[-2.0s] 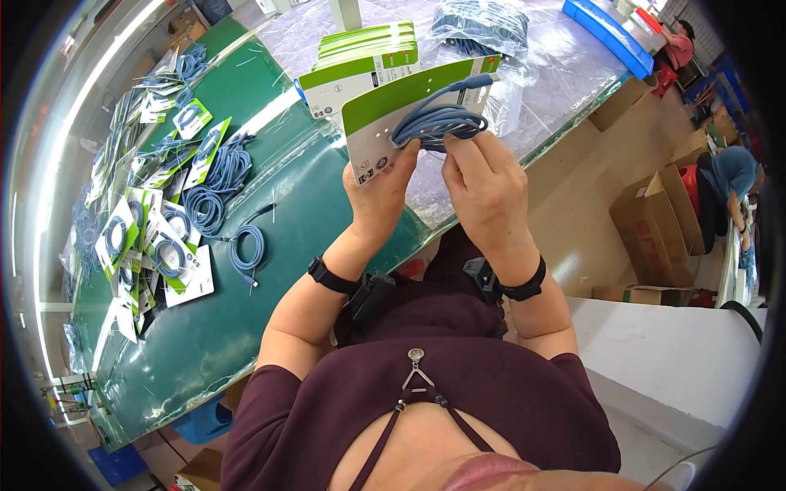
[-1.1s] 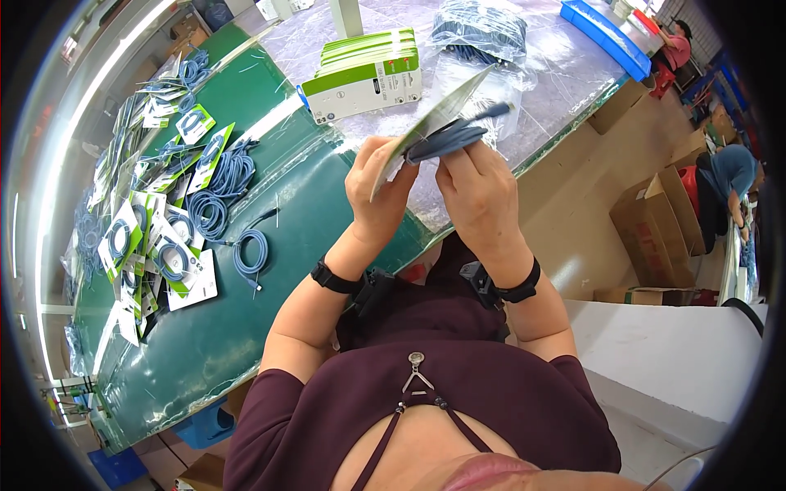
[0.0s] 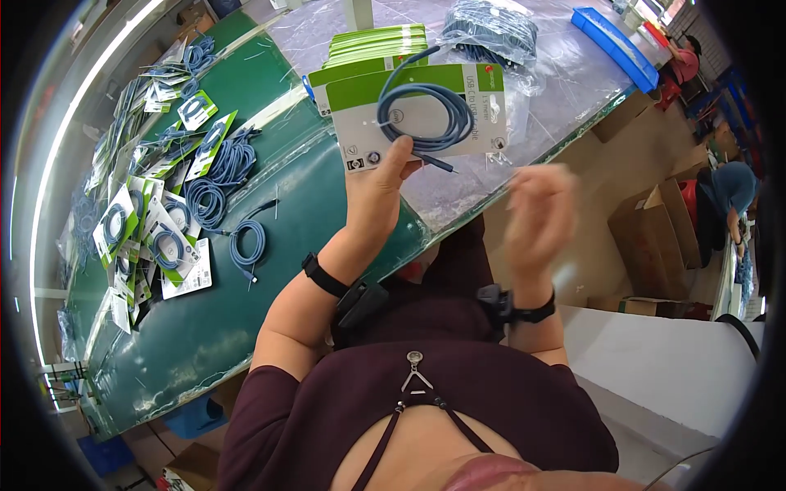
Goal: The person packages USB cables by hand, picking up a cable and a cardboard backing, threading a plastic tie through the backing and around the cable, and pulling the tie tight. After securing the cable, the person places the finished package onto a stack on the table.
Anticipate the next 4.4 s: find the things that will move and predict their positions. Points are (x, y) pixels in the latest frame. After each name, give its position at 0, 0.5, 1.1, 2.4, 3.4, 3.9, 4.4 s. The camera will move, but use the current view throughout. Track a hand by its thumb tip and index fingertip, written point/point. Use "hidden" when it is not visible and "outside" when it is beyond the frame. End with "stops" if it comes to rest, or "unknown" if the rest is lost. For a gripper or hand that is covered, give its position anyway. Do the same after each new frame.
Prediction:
green and white cardboard backing: (418, 117) (419, 113) (422, 119) (413, 121) (444, 131) (425, 134) (416, 123)
coiled blue USB cable: (425, 117) (422, 109) (444, 125) (444, 131) (445, 130) (434, 136) (422, 124)
white plastic tie: hidden (445, 190) (442, 132) (441, 143) (435, 167) (420, 164) (429, 153)
left hand: (418, 150)/(414, 131) (409, 136)/(402, 119) (423, 146)/(412, 128) (418, 149)/(404, 140) (422, 155)/(418, 133) (414, 158)/(411, 135) (395, 148)/(398, 130)
right hand: (509, 171)/(506, 164) (452, 183)/(455, 165) (451, 149)/(456, 138) (455, 157)/(448, 147) (455, 158)/(458, 141) (452, 158)/(459, 133) (474, 134)/(458, 130)

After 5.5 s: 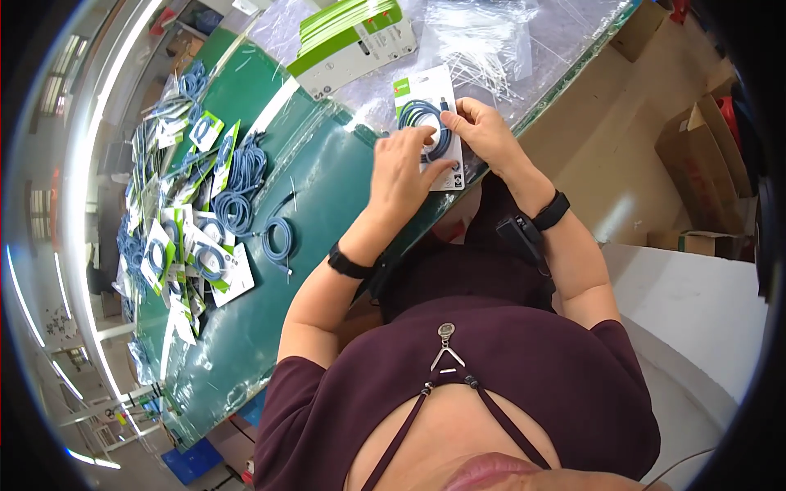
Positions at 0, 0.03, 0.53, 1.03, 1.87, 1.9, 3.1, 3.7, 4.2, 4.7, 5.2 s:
green and white cardboard backing: (430, 126) (430, 129) (429, 137) (435, 141) (434, 142) (436, 147) (399, 105) (418, 119) (403, 107) stops
coiled blue USB cable: (424, 129) (425, 131) (424, 134) (433, 138) (437, 155) (438, 159) (411, 101) (423, 117) (412, 101) stops
white plastic tie: hidden hidden (443, 136) (454, 148) hidden hidden (427, 78) hidden hidden hidden (407, 80)
left hand: (439, 150)/(427, 132) (441, 153)/(430, 135) (444, 157)/(433, 148) (451, 164)/(442, 161) (424, 143)/(431, 126) (424, 146)/(431, 129) (393, 119)/(409, 115) (407, 136)/(411, 127) (396, 122)/(399, 114) (398, 125)/(399, 116) (399, 130)/(398, 114)
right hand: (444, 115)/(442, 112) (444, 116)/(442, 114) (451, 125)/(439, 115) (447, 115)/(459, 115) (452, 114)/(454, 109) (453, 116)/(454, 112) (434, 92)/(433, 69) (433, 142)/(425, 133) (431, 125)/(425, 121) (429, 122)/(423, 121) (416, 127)/(405, 111)

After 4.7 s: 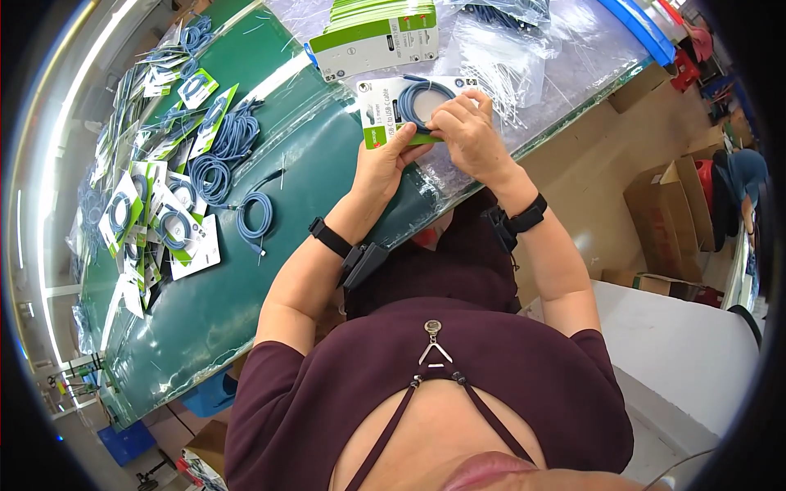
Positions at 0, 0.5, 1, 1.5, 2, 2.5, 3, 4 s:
green and white cardboard backing: (418, 110) (419, 113) (411, 106) (422, 103) (379, 105) (376, 94) (377, 95) (362, 72)
coiled blue USB cable: (426, 106) (427, 107) (416, 101) (429, 98) (385, 100) (368, 92) (370, 93) (355, 72)
white plastic tie: hidden (431, 85) (417, 79) (397, 76) (379, 74) (363, 72) (364, 74) (402, 50)
white plastic tie: hidden hidden hidden hidden hidden (480, 101) (485, 98) (439, 106)
left hand: (410, 124)/(411, 116) (411, 129)/(412, 114) (401, 120)/(403, 110) (424, 116)/(414, 105) (389, 118)/(392, 121) (350, 115)/(351, 104) (352, 115)/(354, 105) (356, 98)/(367, 95)
right hand: (440, 129)/(437, 127) (427, 130)/(423, 113) (429, 127)/(419, 108) (446, 115)/(439, 110) (412, 119)/(404, 116) (490, 104)/(492, 99) (481, 95)/(485, 93) (452, 106)/(452, 94)

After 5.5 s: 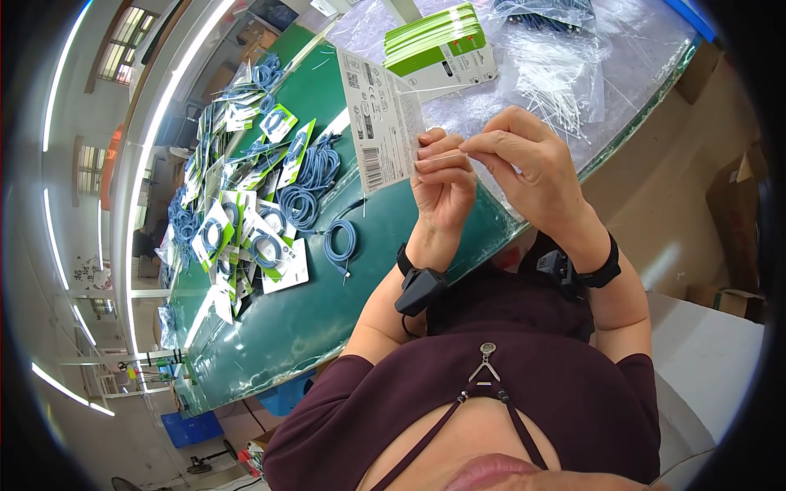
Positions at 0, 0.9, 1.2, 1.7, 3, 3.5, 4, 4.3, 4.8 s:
green and white cardboard backing: (381, 120) (381, 117) (383, 115) (383, 118) (463, 89) (448, 95) (446, 100) (447, 101) (440, 98)
coiled blue USB cable: hidden hidden hidden hidden (451, 81) (444, 90) (452, 97) (453, 98) (442, 96)
white plastic tie: (427, 91) (427, 88) (427, 87) (427, 89) hidden (433, 60) (447, 63) (447, 66) (434, 67)
white plastic tie: (442, 156) (442, 161) (440, 161) (437, 167) hidden (486, 78) (492, 88) (492, 93) (477, 85)
left hand: (420, 142)/(419, 141) (419, 143)/(418, 139) (418, 142)/(417, 139) (414, 143)/(417, 138) (423, 122)/(438, 106) (423, 124)/(432, 105) (432, 135)/(430, 111) (434, 134)/(435, 110) (428, 129)/(427, 107)
right hand: (481, 150)/(477, 143) (482, 160)/(470, 154) (482, 162)/(471, 154) (480, 165)/(470, 158) (490, 122)/(485, 102) (481, 119)/(478, 103) (490, 145)/(475, 141) (485, 147)/(477, 143) (493, 133)/(478, 125)

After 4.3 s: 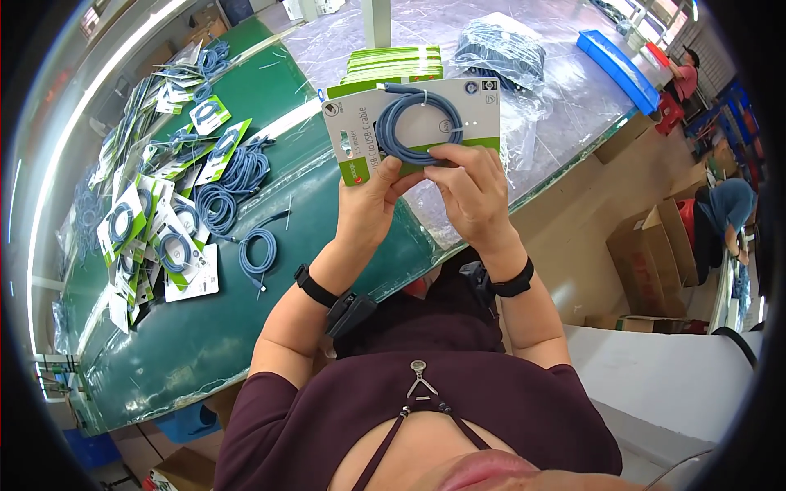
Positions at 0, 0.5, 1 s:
coiled blue USB cable: (420, 126) (403, 123) (425, 133)
white plastic tie: (425, 97) (405, 95) (425, 109)
white plastic tie: (457, 130) (438, 121) hidden
right hand: (436, 176)/(435, 171) (446, 165)/(438, 156) (443, 117)/(443, 96)

